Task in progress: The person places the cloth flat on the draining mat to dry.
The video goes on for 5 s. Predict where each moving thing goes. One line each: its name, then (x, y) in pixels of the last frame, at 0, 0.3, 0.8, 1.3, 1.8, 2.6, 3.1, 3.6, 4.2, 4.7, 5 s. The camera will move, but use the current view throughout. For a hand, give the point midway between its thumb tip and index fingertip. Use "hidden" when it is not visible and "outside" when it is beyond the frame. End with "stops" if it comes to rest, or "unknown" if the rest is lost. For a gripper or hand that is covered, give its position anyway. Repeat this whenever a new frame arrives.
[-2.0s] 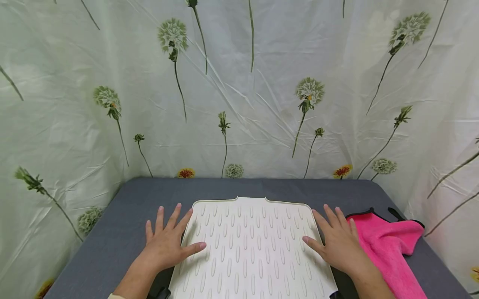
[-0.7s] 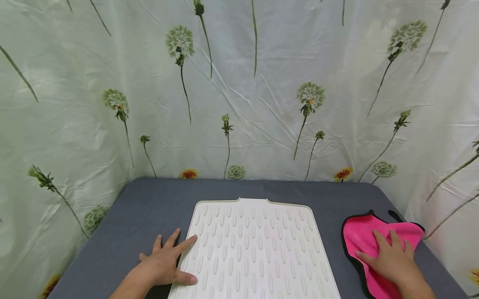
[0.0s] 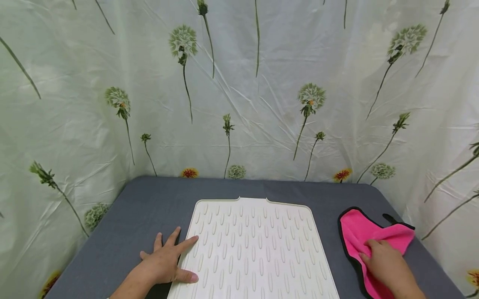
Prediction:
pink cloth with black trim: (375, 246) (374, 246) (377, 248) (376, 243) (370, 234) (326, 230) (298, 231) (276, 235) (254, 248) (253, 250) (253, 252)
right hand: (366, 253) (369, 254) (380, 241) (390, 233) (383, 225) (339, 224) (312, 227) (289, 230) (259, 244) (250, 251) (244, 257)

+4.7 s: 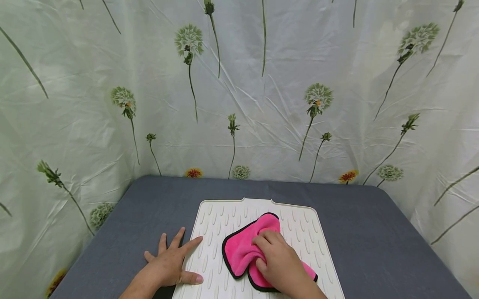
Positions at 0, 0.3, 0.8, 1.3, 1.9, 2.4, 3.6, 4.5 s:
left hand: (198, 258) (198, 258) (197, 258) (207, 250) (226, 240) (227, 242) (224, 247) (222, 248)
right hand: (255, 253) (249, 259) (267, 243) (299, 235) (296, 241) (300, 255) (291, 265) (297, 262)

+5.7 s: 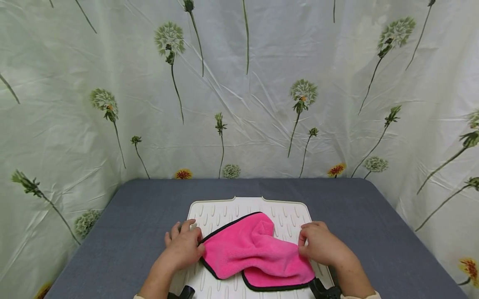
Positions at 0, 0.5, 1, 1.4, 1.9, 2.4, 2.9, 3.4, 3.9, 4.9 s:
pink cloth with black trim: (257, 253) (255, 253) (254, 253) (254, 253) (253, 248) (255, 248) (249, 247) (243, 248) (240, 252) (243, 259)
left hand: (198, 248) (193, 249) (189, 252) (194, 247) (207, 239) (209, 241) (201, 242) (199, 243) (192, 243) (191, 239)
right hand: (301, 252) (303, 251) (302, 248) (296, 246) (259, 292) (255, 289) (261, 287) (277, 276) (291, 271) (305, 246)

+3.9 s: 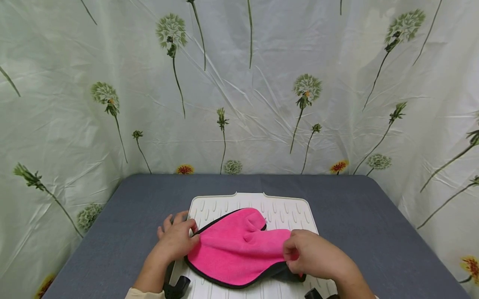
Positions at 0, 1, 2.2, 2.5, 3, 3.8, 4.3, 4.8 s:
left hand: (194, 239) (192, 234) (194, 239) (193, 239) (190, 239) (185, 239) (187, 240) (201, 226)
right hand: (292, 268) (306, 243) (303, 250) (303, 248) (305, 242) (310, 235) (306, 236) (296, 229)

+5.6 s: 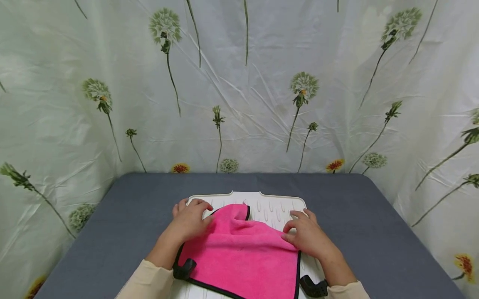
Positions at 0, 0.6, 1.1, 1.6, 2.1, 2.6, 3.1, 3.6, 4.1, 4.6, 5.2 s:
left hand: (208, 216) (226, 211) (226, 213) (219, 212) (207, 209) (198, 205) (194, 214) (194, 219) (207, 208) (205, 209) (199, 214)
right hand: (283, 239) (285, 239) (288, 238) (291, 233) (294, 230) (291, 221) (284, 229) (285, 231) (297, 224) (291, 236) (292, 237)

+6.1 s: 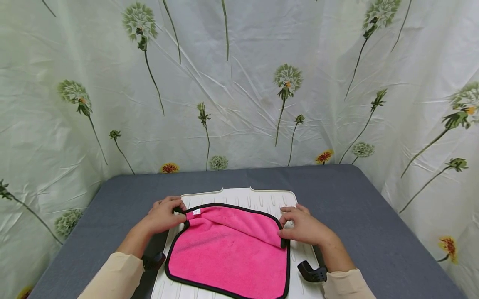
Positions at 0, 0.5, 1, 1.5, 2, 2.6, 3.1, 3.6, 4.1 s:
pink cloth with black trim: (230, 250) (230, 250) (232, 243) (231, 239) (231, 240) (230, 242) (230, 244) (230, 243) (234, 244)
left hand: (181, 218) (182, 216) (181, 208) (176, 198) (175, 226) (175, 245) (170, 251) (168, 257) (167, 269)
right hand: (279, 236) (282, 229) (282, 207) (277, 200) (280, 225) (285, 258) (287, 264) (289, 263) (297, 260)

